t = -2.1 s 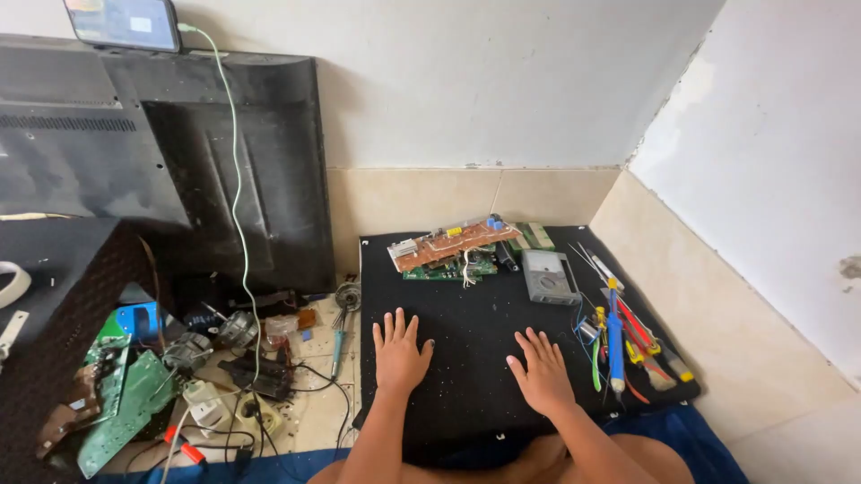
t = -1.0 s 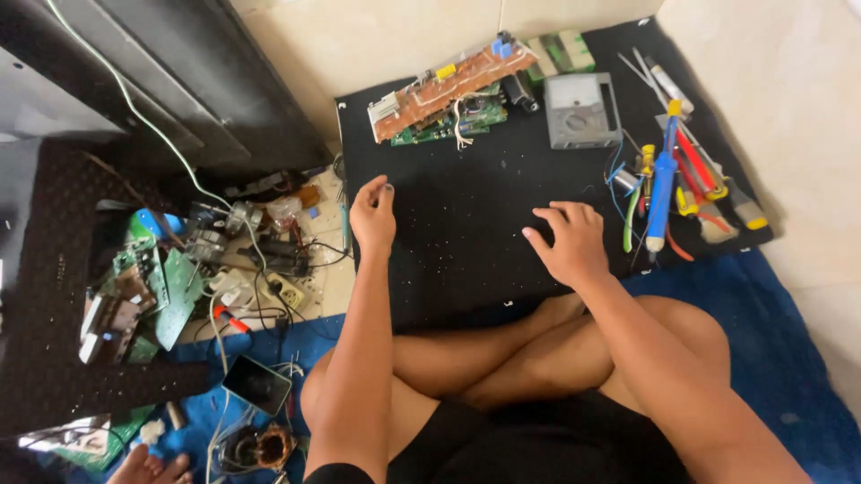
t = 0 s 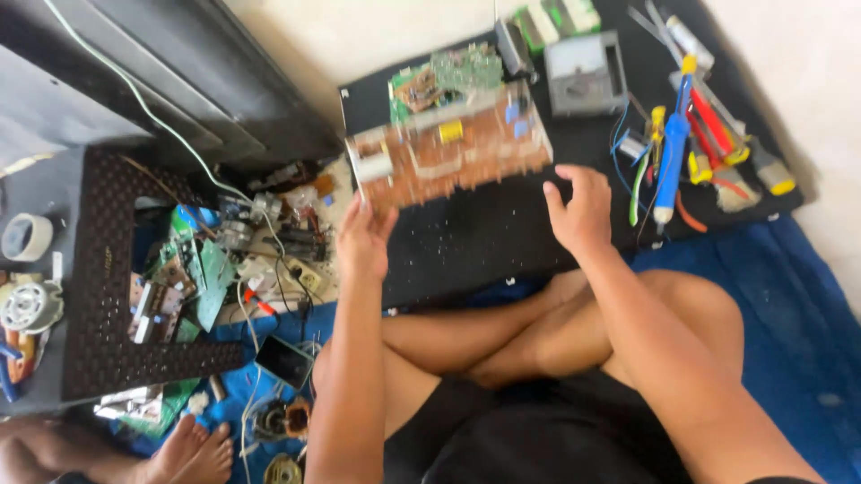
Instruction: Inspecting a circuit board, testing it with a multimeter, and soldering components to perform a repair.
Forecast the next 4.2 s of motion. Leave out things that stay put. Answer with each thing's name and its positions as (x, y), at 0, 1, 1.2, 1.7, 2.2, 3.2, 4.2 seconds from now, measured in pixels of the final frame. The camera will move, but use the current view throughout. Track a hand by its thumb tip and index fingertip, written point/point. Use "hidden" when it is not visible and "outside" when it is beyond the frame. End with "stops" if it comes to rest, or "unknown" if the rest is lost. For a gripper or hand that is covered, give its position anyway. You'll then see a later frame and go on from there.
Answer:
long brown circuit board: (451, 148) (455, 176) (456, 175) (452, 181) (451, 193) (442, 195) (442, 199)
left hand: (363, 202)/(360, 193) (380, 220)/(376, 212) (380, 220)/(374, 212) (379, 216)/(376, 210) (378, 237)/(369, 222) (386, 201)/(377, 182) (391, 199)/(382, 185)
right hand: (548, 188)/(557, 174) (552, 188)/(552, 171) (552, 185)/(552, 170) (534, 177)/(542, 170) (538, 192)/(545, 184) (518, 164)/(519, 146) (467, 200)/(466, 187)

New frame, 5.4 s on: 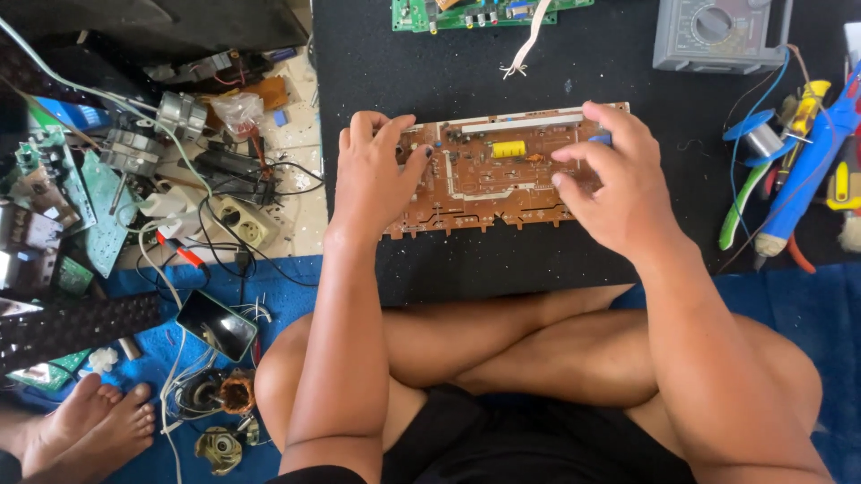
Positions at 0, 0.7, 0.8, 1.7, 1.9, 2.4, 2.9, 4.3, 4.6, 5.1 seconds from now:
right hand: (560, 175)/(563, 161) (557, 177)/(553, 168) (556, 177)/(551, 170) (555, 176)/(549, 163) (555, 179)/(546, 167) (556, 178)/(549, 170) (554, 177)/(544, 167) (564, 182)/(566, 178) stops

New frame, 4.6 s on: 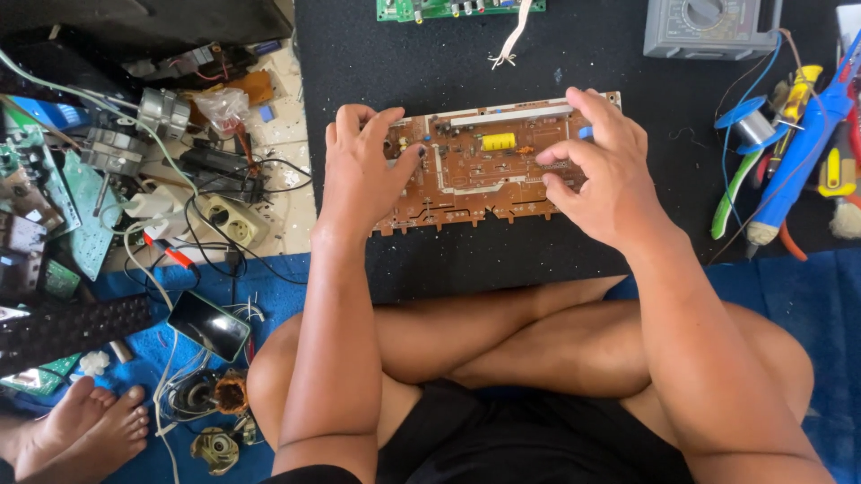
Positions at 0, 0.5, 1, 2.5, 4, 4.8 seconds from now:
right hand: (551, 179)/(552, 169) (553, 180)/(557, 170) (554, 180)/(558, 179) (542, 160)/(553, 163) (527, 164)/(542, 169) (535, 171)/(535, 156)

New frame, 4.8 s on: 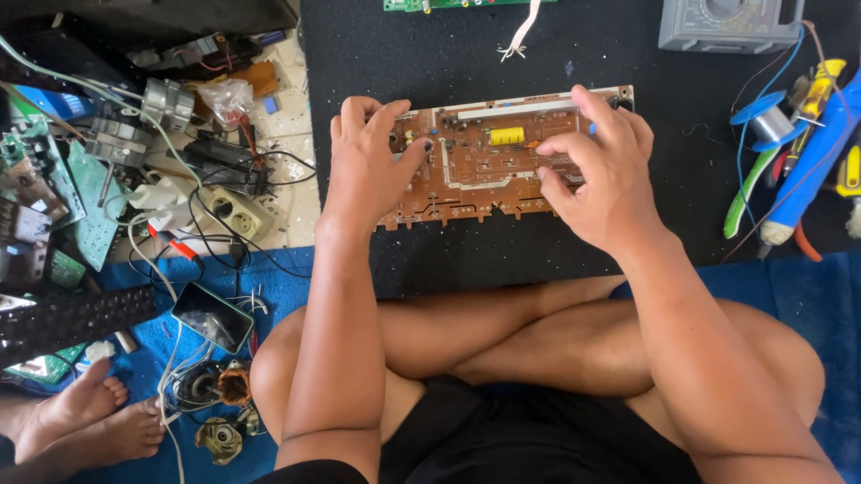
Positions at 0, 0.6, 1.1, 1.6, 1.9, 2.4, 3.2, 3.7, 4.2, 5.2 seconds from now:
right hand: (547, 166)/(547, 150) (546, 172)/(547, 158) (558, 166)/(560, 167) (549, 168)/(553, 157) (543, 161)/(552, 164) (554, 163)/(557, 163) (558, 161)/(561, 157) (571, 163)/(560, 147) stops

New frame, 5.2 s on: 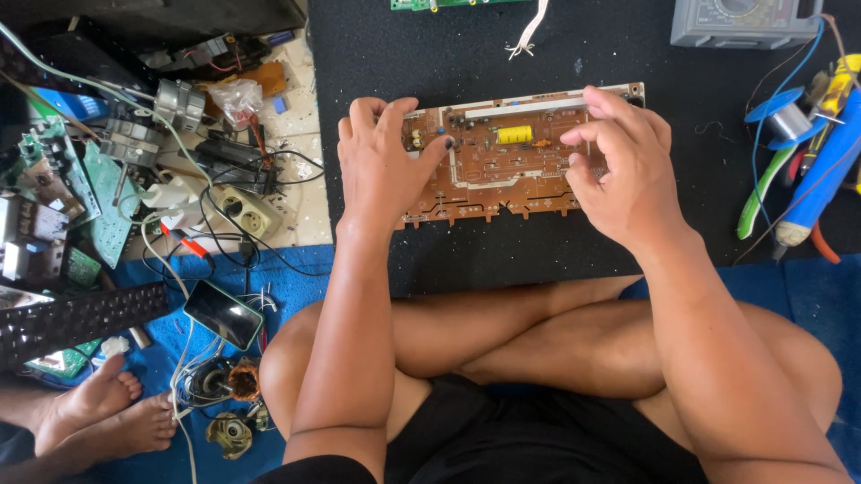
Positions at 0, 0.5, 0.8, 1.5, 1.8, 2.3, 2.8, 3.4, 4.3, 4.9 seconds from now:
right hand: (582, 160)/(571, 144) (576, 156)/(571, 145) (586, 153)/(577, 144) (585, 149)/(580, 141) (585, 148)/(580, 140) (584, 146)/(579, 138) (576, 154)/(575, 140) (546, 165)/(552, 140) (537, 146)/(550, 137) (579, 114)/(573, 127)

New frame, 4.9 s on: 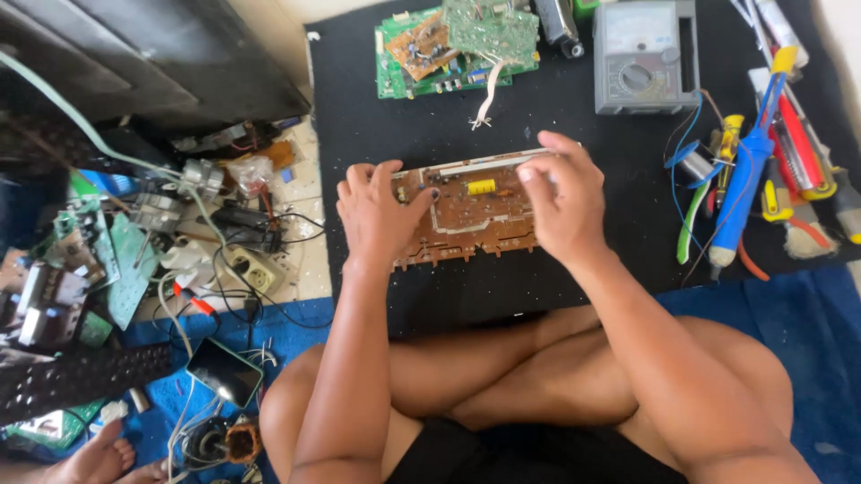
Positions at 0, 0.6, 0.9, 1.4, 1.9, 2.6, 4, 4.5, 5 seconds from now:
left hand: (433, 196)/(398, 168) (508, 284)/(505, 249) (517, 277)/(523, 283) (508, 240)/(521, 229) (512, 257)/(512, 247) (490, 278)/(501, 268) (480, 278)/(484, 274) (489, 262)/(495, 260) (458, 249)/(467, 245)
right hand: (529, 168)/(527, 179) (549, 248)/(545, 244) (539, 257)/(534, 253) (531, 220)/(531, 220) (521, 250)/(518, 234) (560, 252)/(557, 254) (576, 252)/(579, 256) (512, 258)/(508, 253) (578, 196)/(577, 199)

